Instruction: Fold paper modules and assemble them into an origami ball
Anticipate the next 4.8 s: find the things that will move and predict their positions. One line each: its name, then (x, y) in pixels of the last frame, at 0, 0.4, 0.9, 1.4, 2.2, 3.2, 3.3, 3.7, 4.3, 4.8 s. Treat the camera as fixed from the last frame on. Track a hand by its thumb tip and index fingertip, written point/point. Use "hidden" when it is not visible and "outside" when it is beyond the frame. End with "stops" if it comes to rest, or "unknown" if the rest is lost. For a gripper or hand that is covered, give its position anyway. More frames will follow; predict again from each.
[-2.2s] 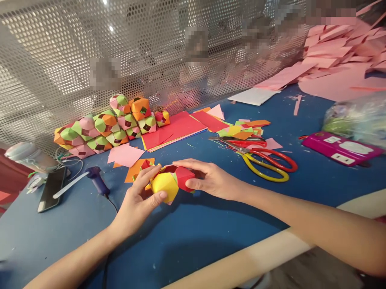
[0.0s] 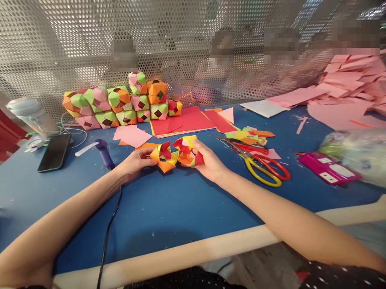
green and orange origami ball half: (164, 157) (163, 153) (160, 155) (159, 159) (156, 162) (153, 161) (154, 163) stops
yellow, pink and red origami ball half: (189, 152) (188, 151) (191, 155) (193, 161) (190, 148) (182, 155) (183, 155) (183, 158) (177, 158) (177, 159)
left hand: (160, 163)/(162, 150) (157, 156)/(157, 149) (154, 156)/(155, 144) (148, 162)/(157, 136) (162, 188)/(160, 149) (162, 188)/(158, 148) (163, 190)/(160, 149) (164, 191)/(159, 149) (163, 190)/(158, 148) (166, 188)/(158, 145)
right hand: (192, 141)/(187, 142) (193, 140)/(187, 142) (196, 144)/(188, 141) (197, 154)/(186, 141) (192, 164)/(195, 133) (182, 177)/(186, 140) (183, 176)/(187, 139) (182, 180)/(187, 141) (177, 183)/(180, 143) (177, 177)/(179, 143)

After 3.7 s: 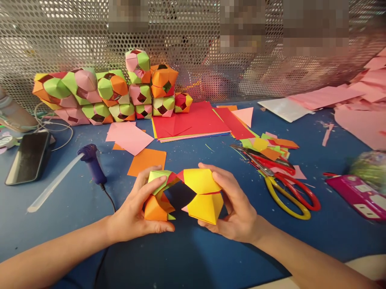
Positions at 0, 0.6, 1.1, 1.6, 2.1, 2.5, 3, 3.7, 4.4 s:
green and orange origami ball half: (159, 195) (158, 195) (162, 196) (160, 195) (160, 198) (159, 197) (154, 198) (155, 191) (163, 202)
yellow, pink and red origami ball half: (203, 194) (194, 194) (194, 194) (185, 194) (184, 197) (181, 196) (179, 210) (180, 204) (188, 203)
left hand: (172, 234)/(168, 179) (172, 233)/(167, 175) (176, 231)/(166, 169) (176, 223)/(164, 168) (177, 228)/(165, 174) (176, 230)/(161, 172) (136, 177)/(158, 165) (152, 198)/(151, 164) (170, 232)/(171, 184)
right hand: (198, 222)/(215, 176) (192, 226)/(202, 175) (195, 225)/(196, 168) (189, 219)/(193, 173) (188, 222)/(191, 178) (185, 221)/(187, 178) (188, 230)/(192, 217) (191, 207)/(183, 172) (183, 225)/(187, 177)

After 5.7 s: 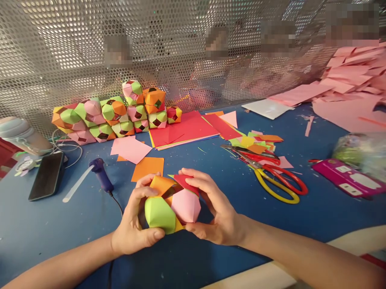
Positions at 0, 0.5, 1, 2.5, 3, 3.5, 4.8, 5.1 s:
green and orange origami ball half: (160, 205) (156, 203) (156, 202) (157, 194) (155, 194) (155, 193) (159, 197) (156, 198)
yellow, pink and red origami ball half: (186, 201) (186, 200) (186, 200) (185, 200) (185, 200) (184, 200) (181, 202) (179, 206)
left hand: (161, 237)/(157, 196) (155, 231)/(153, 193) (152, 226)/(151, 192) (152, 194)/(154, 177) (151, 190)/(153, 176) (152, 190)/(153, 177) (155, 187)/(162, 176) (153, 175)/(166, 177)
right hand: (186, 232)/(187, 180) (185, 227)/(188, 180) (185, 229)/(188, 180) (189, 206)/(179, 175) (194, 201)/(180, 174) (188, 204)/(178, 176) (182, 208)/(170, 176) (188, 212)/(171, 181)

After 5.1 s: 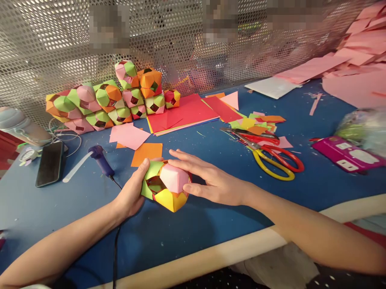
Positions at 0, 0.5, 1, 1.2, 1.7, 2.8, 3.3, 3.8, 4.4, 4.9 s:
green and orange origami ball half: (153, 180) (155, 166) (155, 164) (156, 164) (157, 163) (155, 163) (154, 161) (154, 164) (155, 172) (156, 180)
yellow, pink and red origami ball half: (174, 185) (176, 174) (174, 172) (175, 173) (177, 172) (174, 172) (173, 169) (177, 170) (181, 174) (179, 179)
left hand: (149, 159)/(163, 160) (162, 174)/(153, 157) (169, 188)/(152, 152) (169, 190)/(153, 153) (168, 193)/(153, 152) (168, 192)/(150, 154) (171, 197)/(145, 155) (135, 166)/(141, 150) (146, 177)/(148, 150) (154, 183)/(153, 158)
right hand: (182, 189)/(166, 163) (183, 175)/(172, 155) (179, 173)/(171, 153) (181, 171)/(172, 153) (184, 170)/(173, 153) (179, 178)/(170, 153) (174, 179)/(179, 147) (178, 185)/(179, 149) (176, 199)/(181, 152) (176, 206)/(177, 155)

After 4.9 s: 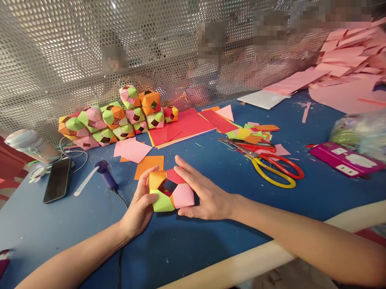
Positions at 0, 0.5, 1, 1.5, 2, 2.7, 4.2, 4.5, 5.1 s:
green and orange origami ball half: (160, 192) (167, 196) (168, 190) (167, 185) (169, 187) (167, 189) (168, 192) (166, 191) (165, 187)
yellow, pink and red origami ball half: (181, 189) (185, 188) (183, 181) (185, 177) (182, 182) (179, 183) stops
left hand: (158, 194)/(156, 170) (164, 202)/(162, 179) (164, 196)/(160, 171) (149, 179)/(150, 164) (157, 172)/(159, 163) (158, 177)/(155, 163) (162, 180)/(163, 168) (161, 179)/(162, 167) (159, 177)/(161, 165)
right hand: (180, 217)/(177, 167) (183, 181)/(178, 159) (182, 184)/(180, 155) (192, 159)/(183, 149) (183, 164)/(175, 158) (178, 171)/(173, 162) (179, 173)/(170, 166) stops

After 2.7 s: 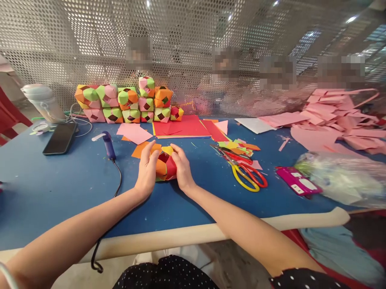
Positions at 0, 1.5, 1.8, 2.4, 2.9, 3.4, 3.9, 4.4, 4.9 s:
left hand: (156, 151)/(155, 142) (159, 155)/(161, 148) (157, 155)/(160, 147) (156, 153)/(159, 146) (158, 150)/(164, 148) (157, 150)/(162, 146) (156, 151)/(161, 146) (155, 152)/(160, 146) (155, 153)/(158, 144)

